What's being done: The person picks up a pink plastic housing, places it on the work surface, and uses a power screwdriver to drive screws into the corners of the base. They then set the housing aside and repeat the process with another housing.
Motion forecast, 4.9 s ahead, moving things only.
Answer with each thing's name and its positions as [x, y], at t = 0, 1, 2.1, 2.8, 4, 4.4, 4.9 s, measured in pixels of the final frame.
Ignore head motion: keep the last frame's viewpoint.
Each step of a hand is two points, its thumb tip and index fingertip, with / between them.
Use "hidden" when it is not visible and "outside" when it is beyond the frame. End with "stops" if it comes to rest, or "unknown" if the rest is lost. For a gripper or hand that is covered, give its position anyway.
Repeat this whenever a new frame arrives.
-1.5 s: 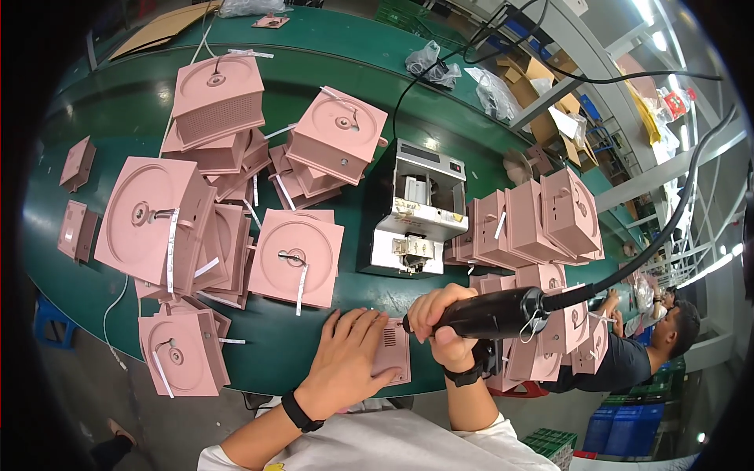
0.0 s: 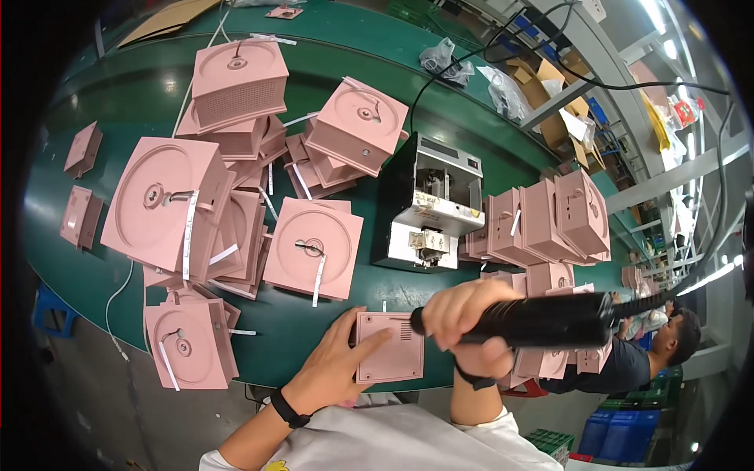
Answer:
black power screwdriver: [524, 321] [392, 353] [481, 217] [567, 278] [517, 288] [561, 366] [521, 362]
pink plastic housing: [388, 347] [399, 326] [374, 336] [379, 334] [363, 329] [376, 331] [372, 332]
left hand: [374, 380]/[388, 334] [362, 383]/[368, 343] [369, 364]/[368, 317] [373, 366]/[359, 314] [368, 362]/[348, 305] [362, 373]/[356, 311] [363, 374]/[358, 313]
right hand: [493, 337]/[470, 317] [349, 352]/[371, 323] [431, 225]/[467, 199] [515, 261]/[505, 262] [465, 287]/[478, 282] [521, 378]/[505, 362] [461, 367]/[463, 354]

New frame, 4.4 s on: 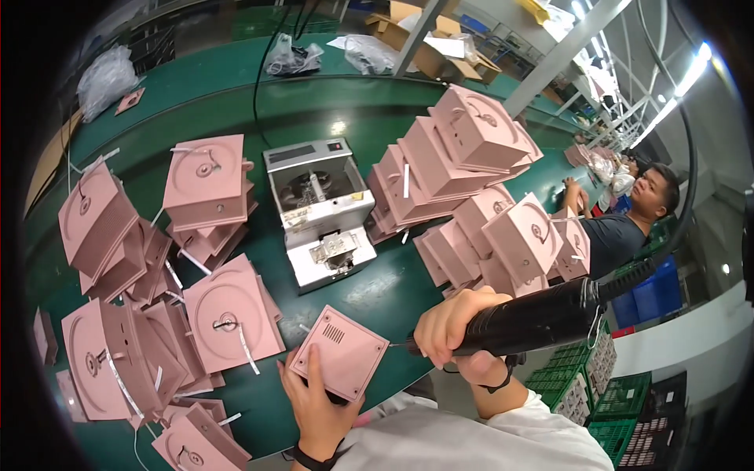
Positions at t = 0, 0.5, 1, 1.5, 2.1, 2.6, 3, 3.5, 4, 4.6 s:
black power screwdriver: [518, 323] [474, 332] [426, 371] [425, 384] [510, 267] [408, 205] [488, 273] [472, 325] [452, 339] [452, 326]
pink plastic housing: [339, 353] [337, 356] [331, 357] [327, 356] [337, 364] [348, 351] [351, 351] [350, 354] [349, 354] [355, 343]
left hand: [353, 394]/[308, 347] [355, 395]/[311, 348] [353, 389]/[305, 345] [353, 396]/[309, 349] [362, 428]/[324, 383] [379, 382]/[346, 329] [382, 367]/[327, 321] [382, 367]/[326, 322] [382, 366]/[325, 322] [383, 360]/[327, 316]
right hand: [471, 364]/[453, 344] [408, 371]/[409, 351] [383, 380]/[386, 371] [410, 412]/[398, 383] [453, 303]/[435, 280] [347, 231]/[361, 230] [423, 314]/[419, 298] [413, 369]/[414, 346] [394, 375]/[399, 353] [432, 376]/[417, 355]

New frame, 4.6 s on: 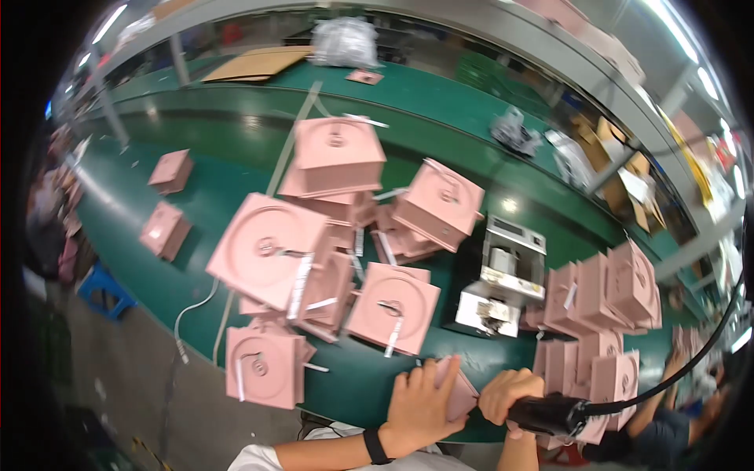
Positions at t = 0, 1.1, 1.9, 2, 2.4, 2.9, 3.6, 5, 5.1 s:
black power screwdriver: [544, 414] [513, 376] [484, 339] [496, 335] [491, 332] [511, 352] [530, 373] [590, 351] [590, 359]
pink plastic housing: [449, 390] [398, 381] [416, 300] [426, 304] [398, 308] stops
pink plastic housing: [165, 231] [165, 231] [165, 231] [165, 231] [165, 231] [165, 231] [181, 228] [447, 396] [447, 397]
left hand: [460, 415]/[455, 357] [333, 372]/[401, 353] [371, 310]/[405, 318] [380, 317]/[401, 329] [383, 373]/[371, 342] [161, 233]/[131, 214] [186, 246]/[162, 212] [446, 430]/[456, 371] [446, 431]/[456, 371]
right hand: [508, 440]/[505, 421] [471, 396]/[474, 385] [448, 345]/[459, 327] [456, 337]/[463, 321] [459, 328]/[461, 310] [491, 367]/[500, 362] [496, 370]/[500, 364] [537, 337]/[544, 338] [537, 348]/[543, 348]

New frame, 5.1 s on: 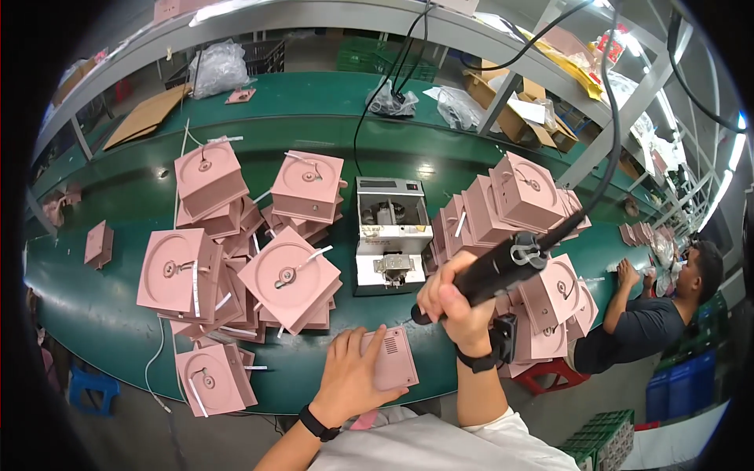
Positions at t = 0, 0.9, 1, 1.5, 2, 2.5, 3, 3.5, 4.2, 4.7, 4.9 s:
black power screwdriver: [491, 273] [460, 321] [468, 314] hidden hidden hidden [467, 239] [460, 231] [405, 296] [381, 307] [391, 299]
left hand: [402, 391]/[383, 331] [402, 394]/[384, 338] [406, 396]/[390, 341] [389, 369]/[372, 329] [398, 384]/[376, 334] [395, 372]/[371, 331] [389, 390]/[368, 343] [387, 391]/[366, 343] [390, 389]/[373, 343] [388, 388]/[371, 341] [394, 385]/[373, 337]
right hand: [427, 280]/[437, 279] [406, 337]/[417, 329] [414, 332]/[421, 330] [426, 321]/[418, 305] unknown

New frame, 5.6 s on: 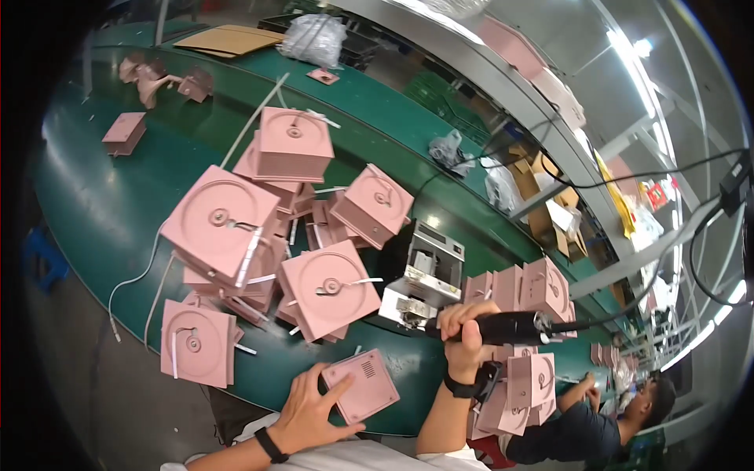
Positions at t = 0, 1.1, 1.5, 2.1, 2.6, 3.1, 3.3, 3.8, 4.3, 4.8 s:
black power screwdriver: [501, 329] [479, 367] [480, 368] [500, 321] [512, 375] [480, 377] [477, 380] [533, 393] [478, 389] [431, 434]
pink plastic housing: [360, 386] [382, 391] [382, 390] [376, 381] [380, 394] [382, 395] [381, 394] [383, 392] [385, 416] [378, 421]
left hand: [363, 427]/[357, 384] [372, 418]/[383, 374] [372, 418]/[383, 372] [374, 426]/[366, 380] [381, 425]/[387, 374] [381, 425]/[386, 374] [380, 426]/[386, 375] [369, 421]/[382, 375] [376, 450]/[375, 380] [369, 468]/[361, 382]
right hand: [466, 321]/[466, 320] [447, 366]/[446, 363] [448, 376]/[443, 367] [470, 314]/[465, 317] [482, 378]/[472, 371] [446, 382]/[440, 375] [442, 387]/[437, 380] [488, 411]/[479, 394] [436, 404]/[446, 384] [380, 469]/[411, 383]

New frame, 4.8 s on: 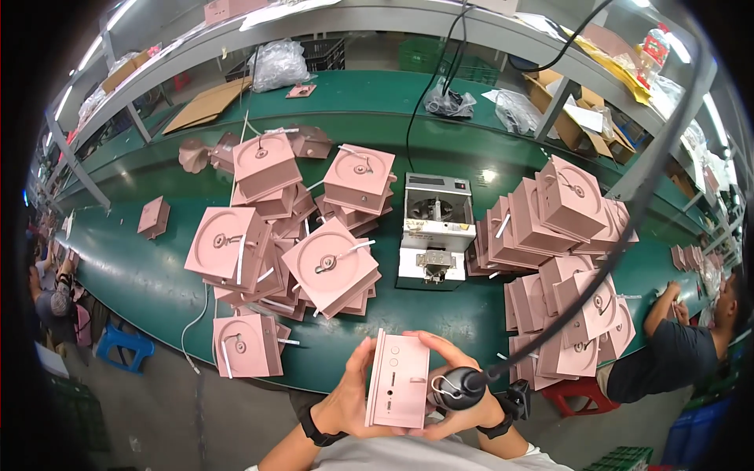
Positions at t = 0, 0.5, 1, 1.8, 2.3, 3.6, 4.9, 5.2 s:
black power screwdriver: [457, 389] [473, 410] [473, 378] [542, 371] [511, 346] [489, 339] [487, 366] [486, 359]
pink plastic housing: [398, 380] [411, 402] [411, 371] [398, 351] [416, 364] [417, 367] [413, 350] [410, 351]
left hand: [405, 433]/[373, 343] [407, 433]/[401, 384] [430, 424]/[408, 350] [419, 385]/[428, 352] [427, 394]/[430, 344] [425, 399]/[434, 344] [436, 375]/[414, 318] [413, 387]/[398, 326]
right hand: [411, 433]/[420, 333] [422, 444]/[423, 379] [420, 430]/[434, 353] [501, 403]/[511, 363] [487, 365]/[495, 339] [455, 361]/[463, 340] [452, 388]/[458, 367] [459, 388]/[466, 363]

